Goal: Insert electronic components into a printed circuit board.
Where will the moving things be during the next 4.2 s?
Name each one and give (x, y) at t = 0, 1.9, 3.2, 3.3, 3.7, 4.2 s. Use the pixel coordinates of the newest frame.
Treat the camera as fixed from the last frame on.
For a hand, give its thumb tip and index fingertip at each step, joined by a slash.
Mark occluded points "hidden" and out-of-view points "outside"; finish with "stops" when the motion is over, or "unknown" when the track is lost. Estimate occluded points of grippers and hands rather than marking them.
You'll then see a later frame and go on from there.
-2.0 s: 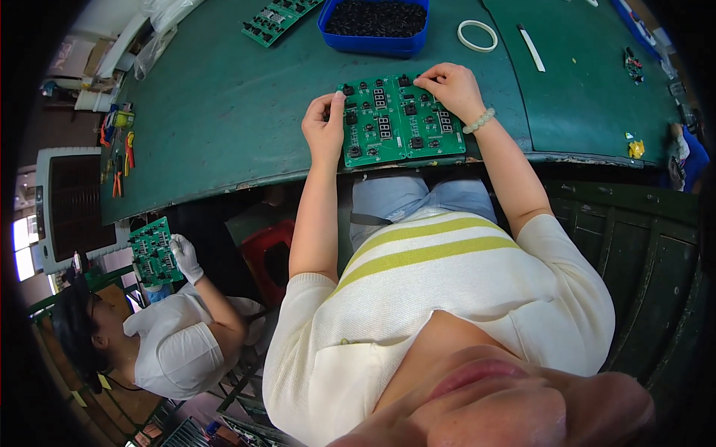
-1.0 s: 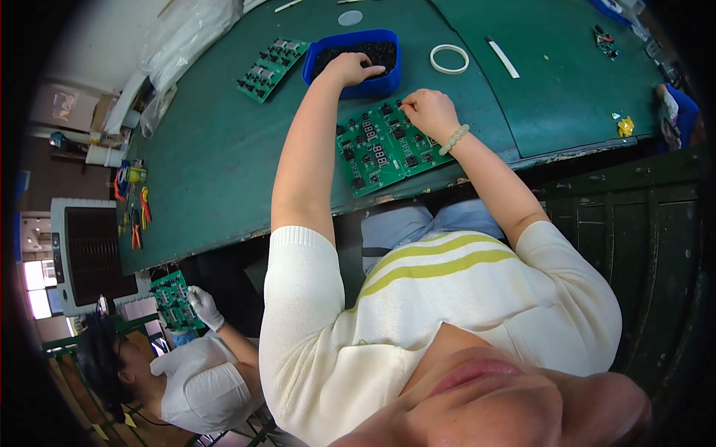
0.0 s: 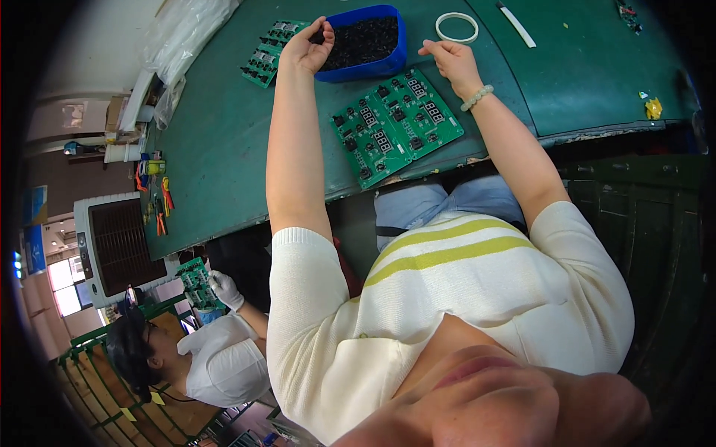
handful of small black components: (320, 38) (349, 115) (330, 117) (335, 116) (341, 119) (324, 132)
left hand: (316, 18)/(324, 19) (350, 117)/(347, 114) (349, 110)/(345, 110) (354, 113)/(350, 112) (355, 116)/(353, 111) (322, 107)/(334, 104)

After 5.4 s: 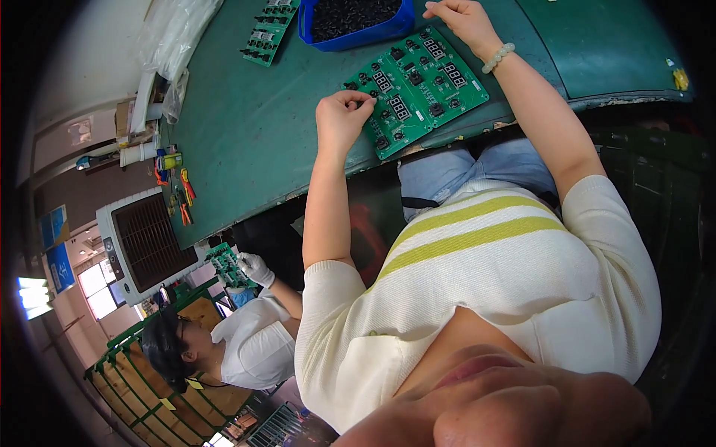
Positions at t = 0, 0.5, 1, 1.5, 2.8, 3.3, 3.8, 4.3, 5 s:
handful of small black components: (355, 104) (342, 110) (348, 105) (349, 101) (336, 102) (347, 93) (350, 64) hidden hidden
left hand: (373, 103)/(368, 101) (347, 90)/(349, 86) (346, 82)/(356, 82) (374, 92)/(370, 92) (344, 89)/(349, 81) (343, 65)/(358, 67) (378, 58)/(368, 64) stops

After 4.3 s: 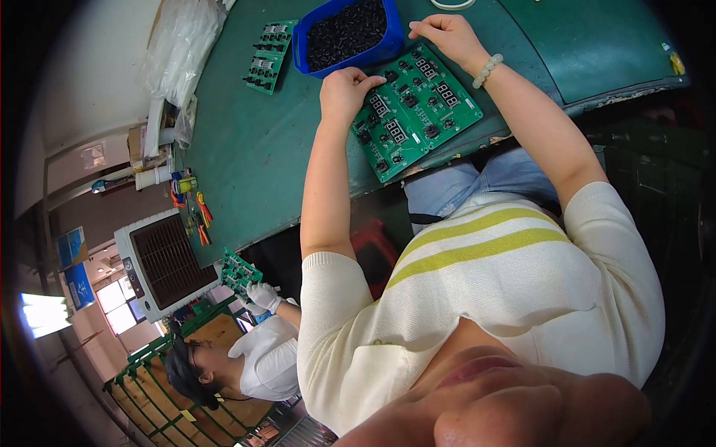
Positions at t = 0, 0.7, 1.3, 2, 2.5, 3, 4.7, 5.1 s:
handful of small black components: hidden hidden (361, 84) (359, 111) (367, 97) (363, 101) (355, 117) (358, 106)
left hand: (382, 81)/(366, 88) (379, 80)/(366, 86) (372, 85)/(367, 83) (365, 83)/(371, 86) (393, 98)/(380, 98) (385, 97)/(378, 97) (352, 91)/(361, 89) (377, 96)/(380, 91)

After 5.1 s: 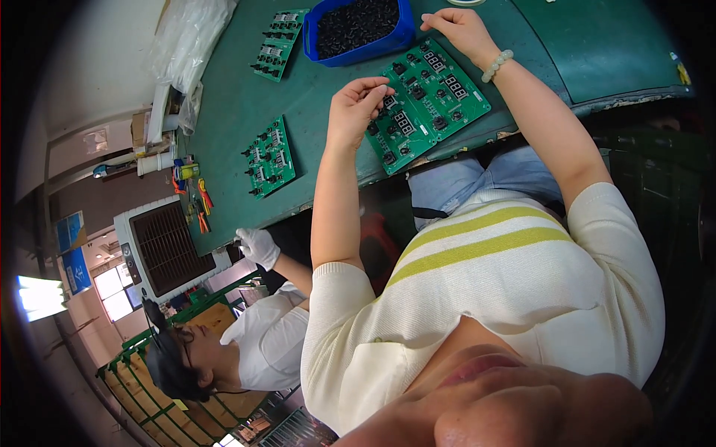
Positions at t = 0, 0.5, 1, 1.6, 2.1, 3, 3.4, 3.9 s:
handful of small black components: (367, 95) (380, 96) (375, 96) (368, 108) (362, 119) (363, 111) (364, 107) (368, 105)
left hand: (386, 86)/(389, 82) (398, 94)/(392, 91) (394, 97)/(390, 92) (395, 95)/(388, 95) (365, 95)/(373, 89) (392, 109)/(389, 103) (363, 89)/(373, 90) (391, 97)/(386, 94)

